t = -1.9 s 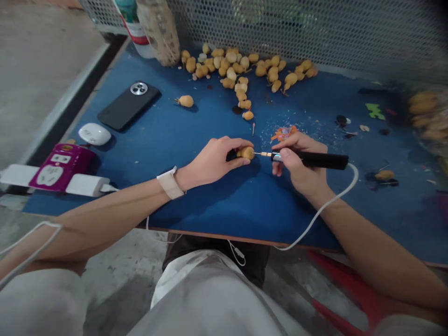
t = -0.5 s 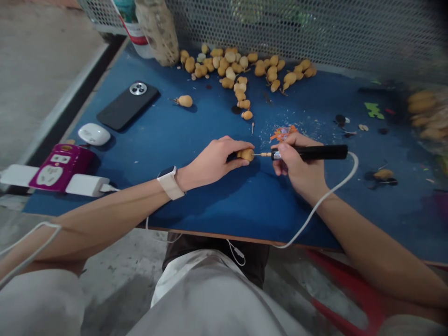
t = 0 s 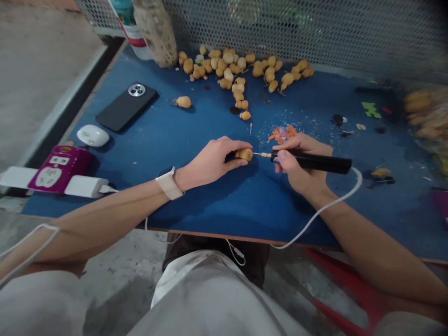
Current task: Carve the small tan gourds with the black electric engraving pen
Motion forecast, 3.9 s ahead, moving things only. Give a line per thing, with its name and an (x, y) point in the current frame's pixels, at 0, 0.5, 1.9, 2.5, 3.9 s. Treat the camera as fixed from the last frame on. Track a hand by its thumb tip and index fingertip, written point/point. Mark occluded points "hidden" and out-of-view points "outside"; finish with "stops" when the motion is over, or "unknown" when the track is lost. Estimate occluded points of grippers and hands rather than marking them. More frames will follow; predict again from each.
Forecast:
black electric engraving pen: (310, 161) (306, 161) (306, 160) (305, 162) (306, 143)
right hand: (271, 150)/(271, 154) (266, 151)/(269, 154) (264, 150)/(269, 156) (263, 156)/(265, 154) (270, 153)/(274, 142)

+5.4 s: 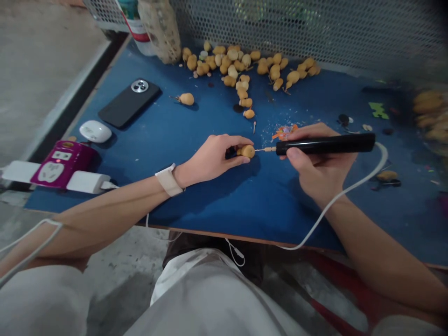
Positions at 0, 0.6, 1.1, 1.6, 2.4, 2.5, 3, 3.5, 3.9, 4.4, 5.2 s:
black electric engraving pen: hidden (312, 146) (312, 146) (312, 146) (311, 148) (311, 147) (311, 155) (310, 155) (310, 159) (310, 157) (311, 153)

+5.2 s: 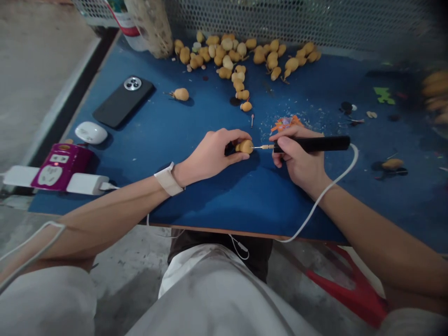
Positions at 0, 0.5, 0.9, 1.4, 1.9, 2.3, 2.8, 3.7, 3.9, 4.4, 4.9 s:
black electric engraving pen: (310, 145) (307, 146) (308, 149) (308, 149) (308, 151) (315, 154) (309, 153) (310, 154) stops
right hand: (274, 136)/(268, 142) (269, 136)/(267, 143) (266, 139)/(267, 145) (265, 139)/(267, 145) (265, 141)/(267, 146) (271, 140)/(268, 147) (267, 141)/(267, 147) (267, 144)/(267, 148) stops

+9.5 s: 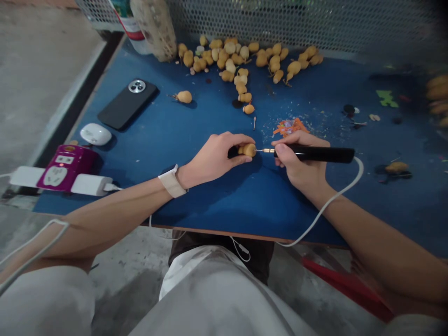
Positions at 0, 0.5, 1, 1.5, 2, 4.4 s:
black electric engraving pen: (313, 153) (313, 148) (317, 147) (313, 147) (310, 147) (305, 139)
right hand: (270, 142)/(271, 149) (269, 140)/(270, 147) (280, 132)/(277, 145) (274, 136)/(273, 147) (276, 137)/(272, 146) (270, 129)/(280, 147)

